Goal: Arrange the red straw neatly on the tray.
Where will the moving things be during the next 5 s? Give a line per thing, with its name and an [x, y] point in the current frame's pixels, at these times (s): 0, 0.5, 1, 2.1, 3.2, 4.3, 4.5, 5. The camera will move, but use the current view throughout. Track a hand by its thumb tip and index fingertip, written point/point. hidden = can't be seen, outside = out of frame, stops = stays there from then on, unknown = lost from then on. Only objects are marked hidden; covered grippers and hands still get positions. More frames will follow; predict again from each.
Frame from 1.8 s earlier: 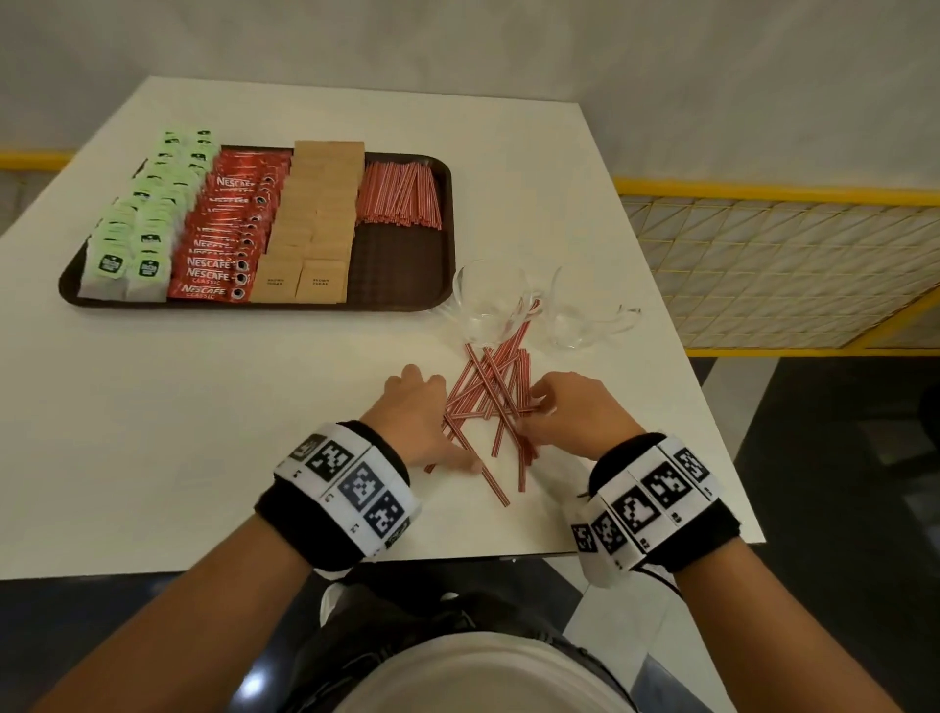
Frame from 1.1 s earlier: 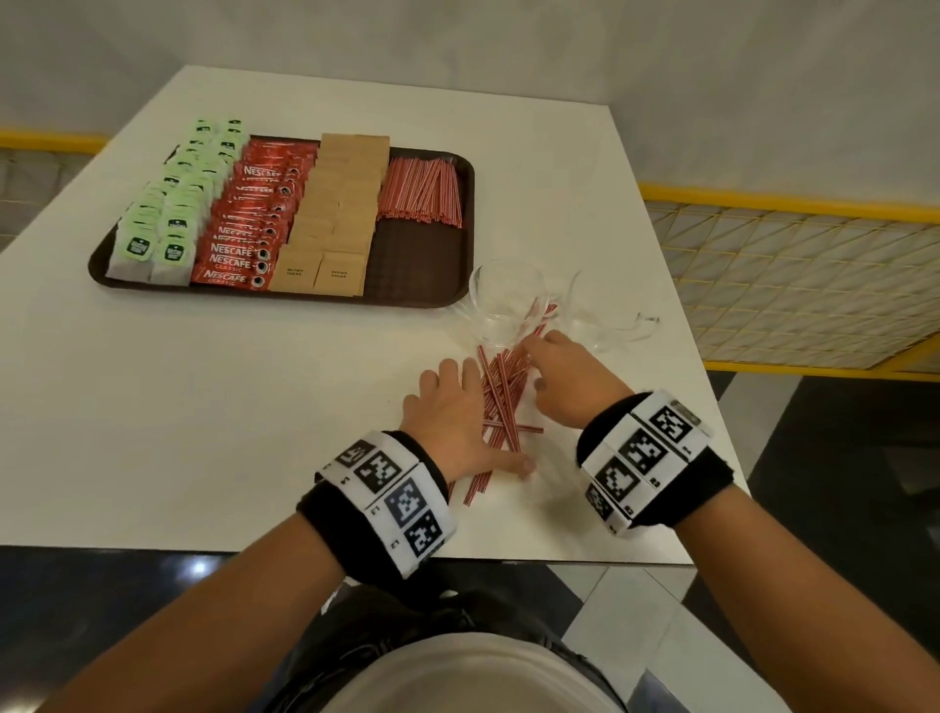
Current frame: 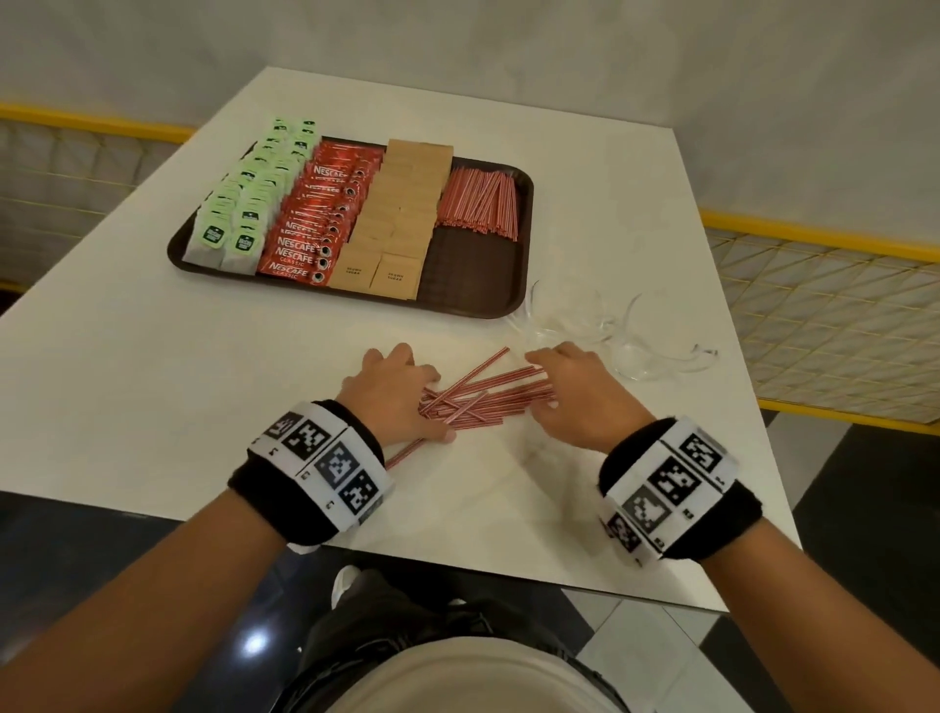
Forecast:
bunch of red straws: [485, 398] [445, 406] [441, 408] [415, 325] [388, 250] [338, 201] [315, 212] [314, 222]
left hand: [463, 434]/[440, 372] [408, 433]/[420, 370] [430, 406]/[427, 402] [394, 311]/[415, 278] [377, 293]/[363, 299] [328, 237]/[357, 227] [320, 234]/[351, 229] [321, 239]/[347, 237]
right hand: [529, 401]/[521, 347] [460, 440]/[463, 360] [455, 395]/[452, 396] [443, 350]/[434, 350] [368, 253]/[345, 260] [282, 153]/[281, 123] [247, 97]/[268, 124] [285, 97]/[283, 137]

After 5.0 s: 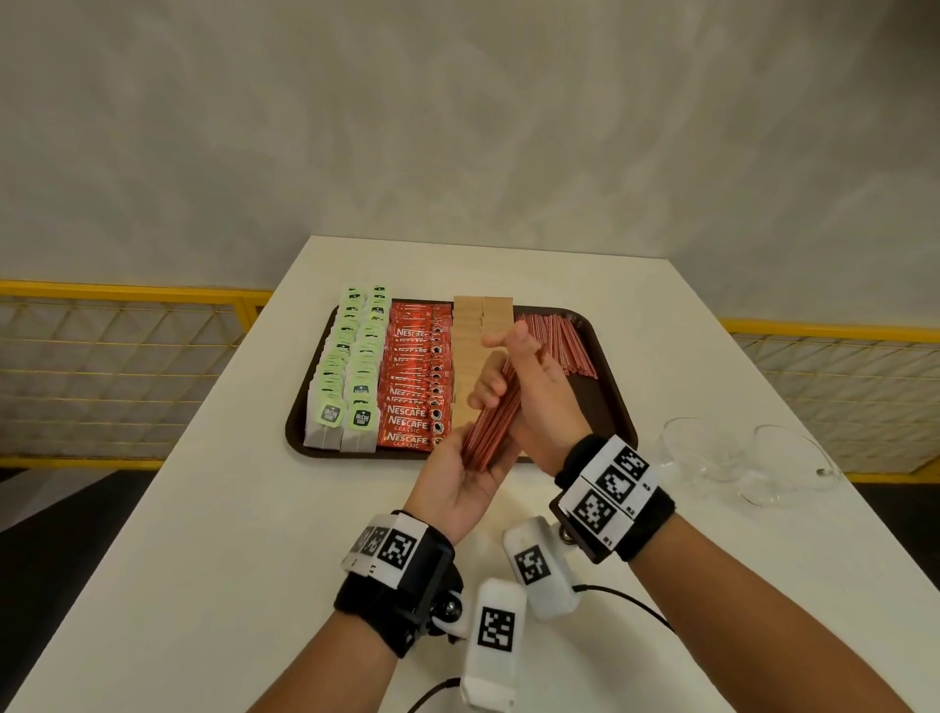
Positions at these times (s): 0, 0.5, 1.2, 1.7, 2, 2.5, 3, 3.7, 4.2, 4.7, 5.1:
bunch of red straws: [498, 412] [485, 390] [551, 338] [554, 327] hidden hidden hidden hidden hidden hidden hidden
left hand: [475, 417]/[506, 414] [475, 412]/[503, 402] [571, 440]/[560, 426] [543, 457]/[551, 446] [539, 448]/[553, 440] [538, 445]/[553, 440] [536, 448]/[554, 438] stops
right hand: [517, 325]/[483, 346] [455, 372]/[457, 381] [557, 341]/[560, 332] [546, 373]/[556, 377] [535, 369]/[545, 375] [544, 336]/[548, 327] [536, 341]/[539, 318] [540, 324]/[540, 309] [542, 369]/[546, 377] [568, 365]/[576, 371] [538, 364]/[544, 369]

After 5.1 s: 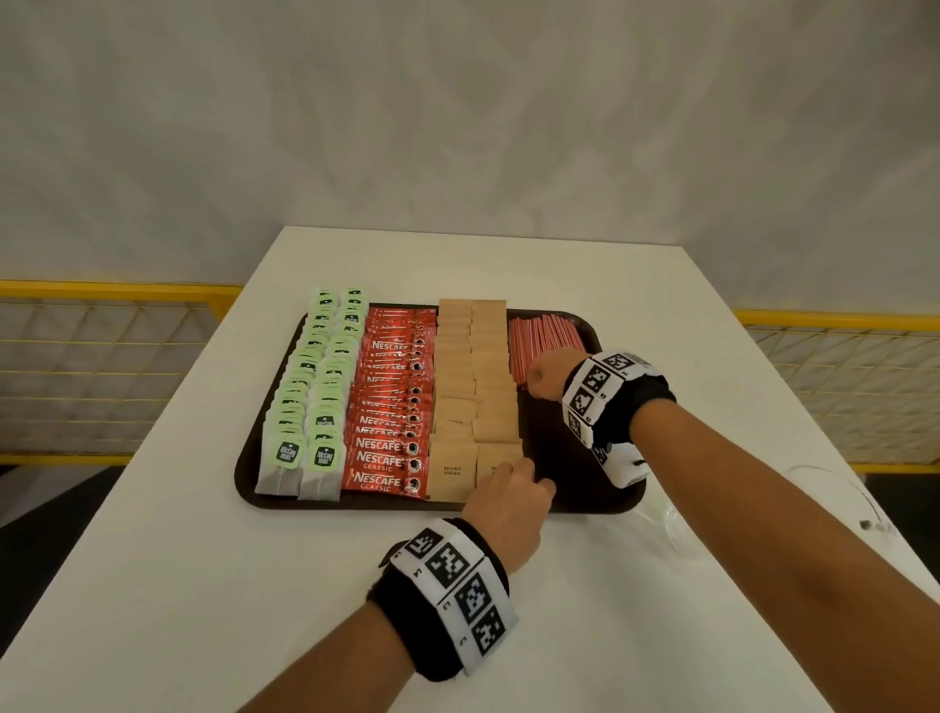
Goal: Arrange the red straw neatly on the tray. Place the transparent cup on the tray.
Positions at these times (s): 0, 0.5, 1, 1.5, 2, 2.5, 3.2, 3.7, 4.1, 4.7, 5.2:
brown tray with sachets: [442, 403] [442, 403] [442, 403] [442, 403] [427, 409] [410, 470] [424, 488] [416, 482] stops
transparent cup with handle: [680, 519] [680, 519] [680, 519] [680, 519] [680, 519] [680, 519] [680, 519] [680, 519] [680, 519] [712, 503] [710, 444]
transparent cup with handle: [825, 507] [825, 507] [825, 507] [825, 507] [825, 507] [825, 507] [825, 507] [825, 507] [825, 507] [811, 513] [812, 544]
left hand: [527, 499]/[542, 482] [314, 381]/[286, 344] [298, 412]/[278, 396] [270, 421]/[249, 401] [224, 463]/[249, 447] [174, 535]/[197, 503] [185, 572]/[200, 547] [193, 513]/[187, 441] [680, 597]/[615, 488] [742, 568]/[663, 475] [720, 488]/[668, 418]
right hand: [532, 384]/[540, 387] [509, 367]/[523, 367] [500, 416]/[504, 402] [524, 424]/[548, 394] [586, 431]/[602, 429] [579, 513]/[602, 482] [600, 545]/[627, 513] [599, 538]/[621, 498] [932, 587]/[918, 552] [840, 539]/[832, 512] [841, 555]/[835, 545]

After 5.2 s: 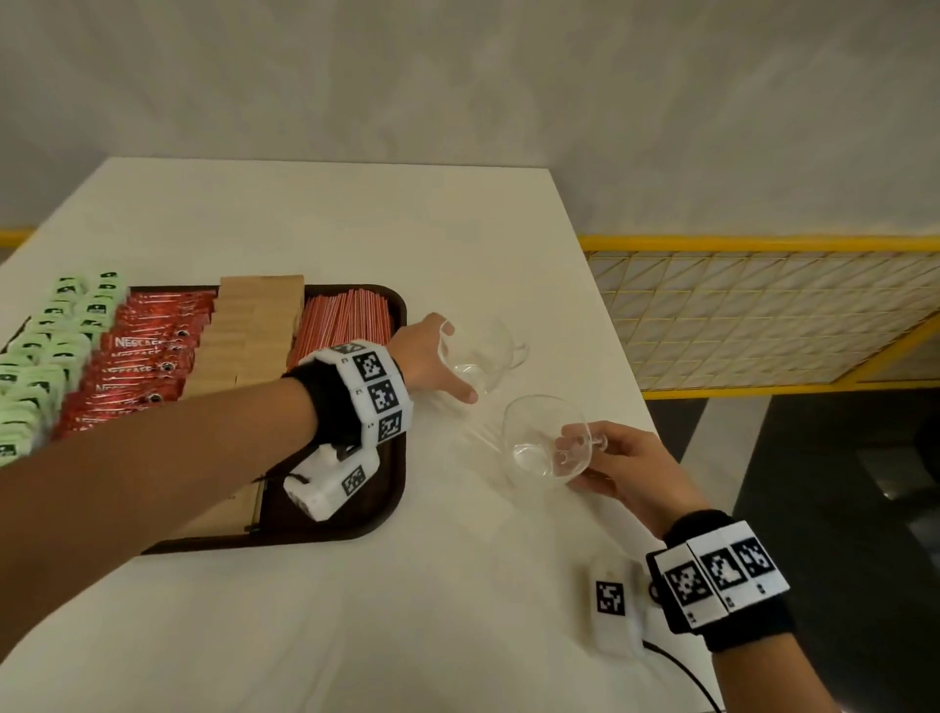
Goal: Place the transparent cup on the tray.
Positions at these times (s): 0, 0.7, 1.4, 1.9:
transparent cup with handle: [476, 354] [474, 330] stops
transparent cup with handle: [545, 440] [472, 413] [482, 409] [482, 409]
left hand: [478, 395]/[451, 333] [470, 368]/[455, 322] [470, 379]/[455, 331] [471, 379]/[454, 334]
right hand: [568, 448]/[561, 438] [507, 427]/[503, 429] [516, 425]/[511, 429] [518, 424]/[514, 431]

